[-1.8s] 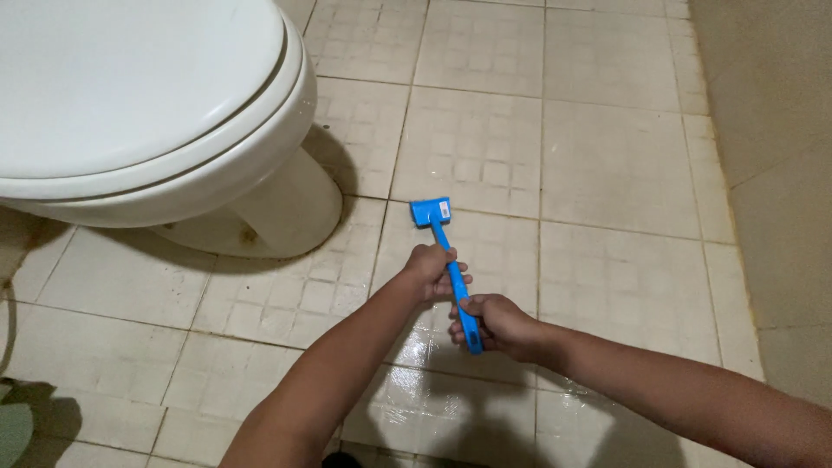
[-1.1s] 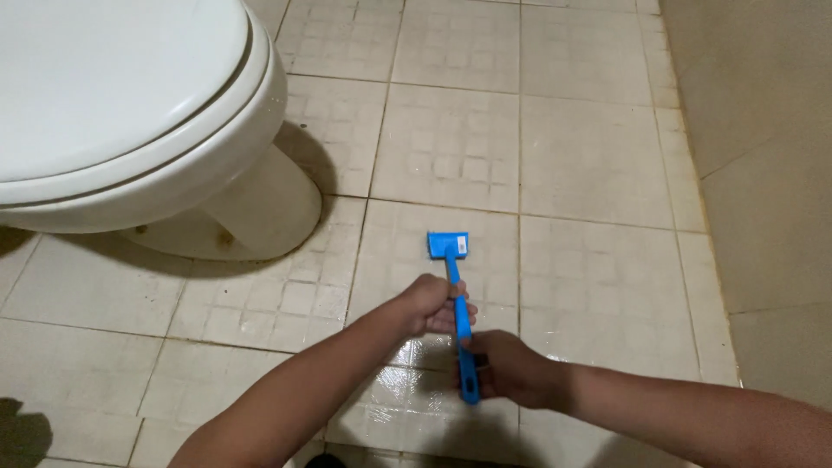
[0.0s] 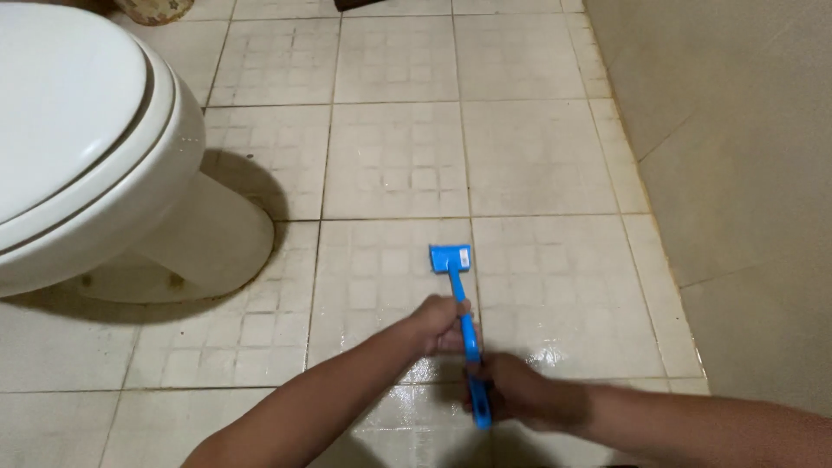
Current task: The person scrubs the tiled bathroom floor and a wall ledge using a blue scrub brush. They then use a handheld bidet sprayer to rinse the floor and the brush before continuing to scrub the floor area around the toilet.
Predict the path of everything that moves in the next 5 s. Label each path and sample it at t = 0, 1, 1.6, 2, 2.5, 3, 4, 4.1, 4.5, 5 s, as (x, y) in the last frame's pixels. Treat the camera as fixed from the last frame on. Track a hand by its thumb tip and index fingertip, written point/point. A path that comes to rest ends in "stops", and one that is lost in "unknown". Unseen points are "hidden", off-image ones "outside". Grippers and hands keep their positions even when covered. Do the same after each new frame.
blue long-handled scrub brush: (465, 319) (474, 351) (468, 320) (456, 295) (434, 321) (387, 279) (383, 302) (400, 331) (431, 301) (461, 321)
left hand: (466, 300)/(471, 313) (472, 337)/(482, 350) (467, 307)/(475, 318) (455, 284)/(464, 296) (432, 310)/(442, 319) (384, 270)/(394, 278) (382, 293)/(391, 300) (399, 317)/(409, 326) (433, 292)/(441, 300) (465, 310)/(468, 318)
right hand: (473, 363)/(467, 377) (471, 409)/(469, 420) (470, 372)/(468, 382) (460, 347)/(455, 358) (446, 370)/(448, 383) (404, 324)/(403, 336) (401, 348)/(394, 359) (414, 379)/(408, 390) (437, 354)/(432, 366) (468, 375)/(462, 382)

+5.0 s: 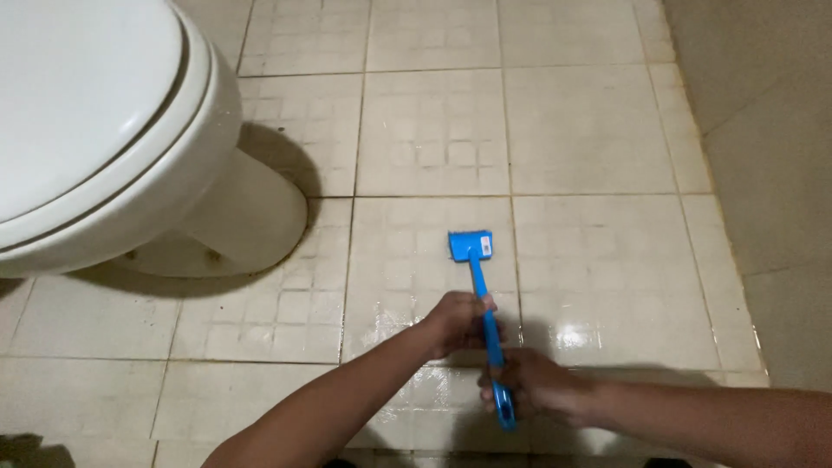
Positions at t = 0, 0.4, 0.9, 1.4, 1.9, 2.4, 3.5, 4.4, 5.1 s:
blue long-handled scrub brush: (487, 312) (524, 294) (534, 298) (540, 245) (548, 343) (549, 250) (528, 320) (516, 336) (530, 248)
left hand: (491, 301)/(495, 309) (535, 286)/(538, 299) (541, 287)/(545, 300) (543, 239)/(548, 252) (555, 333)/(559, 346) (552, 243)/(554, 255) (532, 306)/(535, 321) (515, 321)/(523, 333) (531, 246)/(537, 250)
right hand: (493, 368)/(486, 375) (518, 342)/(510, 349) (535, 346)/(528, 356) (538, 295)/(531, 302) (552, 397)/(547, 403) (548, 299)/(539, 307) (529, 373)/(527, 385) (515, 389)/(515, 402) (538, 308)/(524, 304)

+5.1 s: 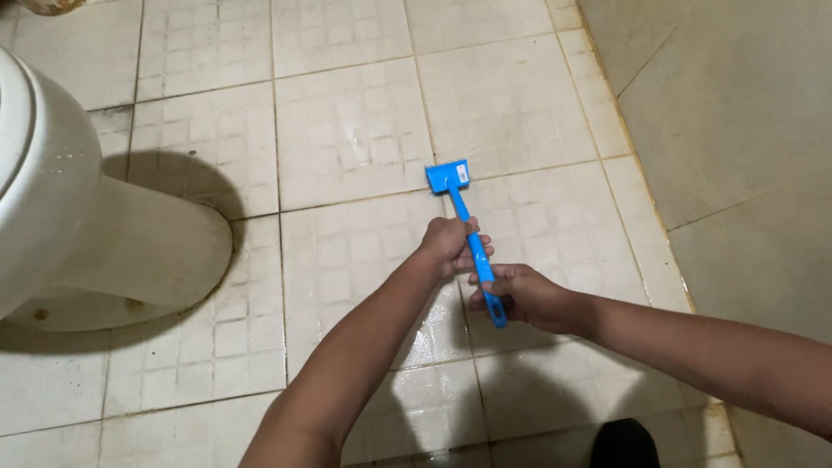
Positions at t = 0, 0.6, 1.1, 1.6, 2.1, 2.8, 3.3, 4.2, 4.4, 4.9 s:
blue long-handled scrub brush: (469, 229) (500, 289) (508, 259) (507, 264) (493, 256) (456, 199) (484, 267) (485, 247) (490, 282) (499, 251)
left hand: (471, 226)/(478, 229) (500, 280)/(507, 288) (504, 253)/(515, 259) (511, 258)/(517, 266) (492, 246)/(502, 256) (458, 188)/(466, 198) (485, 254)/(493, 262) (482, 237)/(491, 244) (488, 265)/(498, 277) (506, 253)/(510, 259)
right hand: (485, 287)/(472, 285) (511, 350)/(503, 354) (518, 318)/(510, 321) (516, 324)/(510, 330) (504, 314)/(496, 318) (461, 242)/(452, 250) (495, 319)/(485, 324) (495, 300)/(485, 304) (500, 335)/(491, 341) (505, 310)/(497, 318)

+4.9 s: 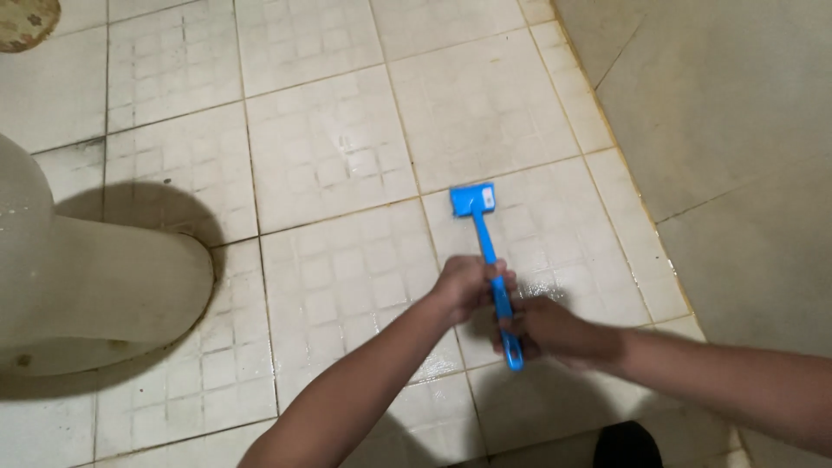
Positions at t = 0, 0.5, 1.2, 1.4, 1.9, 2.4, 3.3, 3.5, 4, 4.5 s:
blue long-handled scrub brush: (493, 260) (513, 306) (484, 219) (469, 263) (433, 211) (428, 255) (393, 219) (415, 265) (401, 225) (398, 236)
left hand: (499, 262)/(504, 268) (520, 300)/(527, 313) (491, 218)/(495, 226) (474, 260)/(479, 266) (436, 206)/(441, 212) (433, 249)/(440, 259) (395, 214)/(405, 218) (416, 266)/(425, 265) (401, 223)/(410, 225) (401, 233)/(410, 235)
right hand: (502, 320)/(494, 329) (524, 363)/(517, 367) (493, 268)/(485, 275) (480, 315)/(475, 324) (438, 256)/(432, 262) (440, 306)/(436, 313) (407, 263)/(401, 271) (429, 314)/(429, 326) (410, 272)/(406, 280) (416, 266)/(410, 289)

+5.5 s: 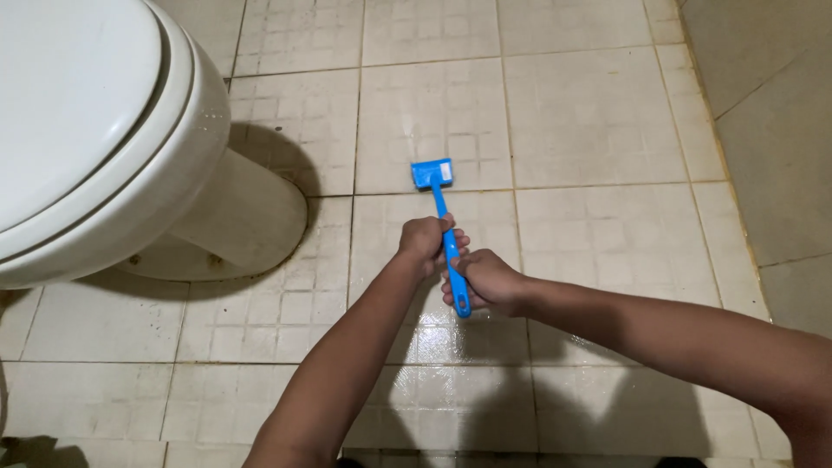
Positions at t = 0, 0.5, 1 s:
blue long-handled scrub brush: (446, 225) (447, 218) (449, 202)
left hand: (445, 216)/(453, 224) (451, 211)/(459, 217) (449, 190)/(457, 198)
right hand: (454, 259)/(447, 277) (457, 244)/(447, 264) (452, 240)/(444, 247)

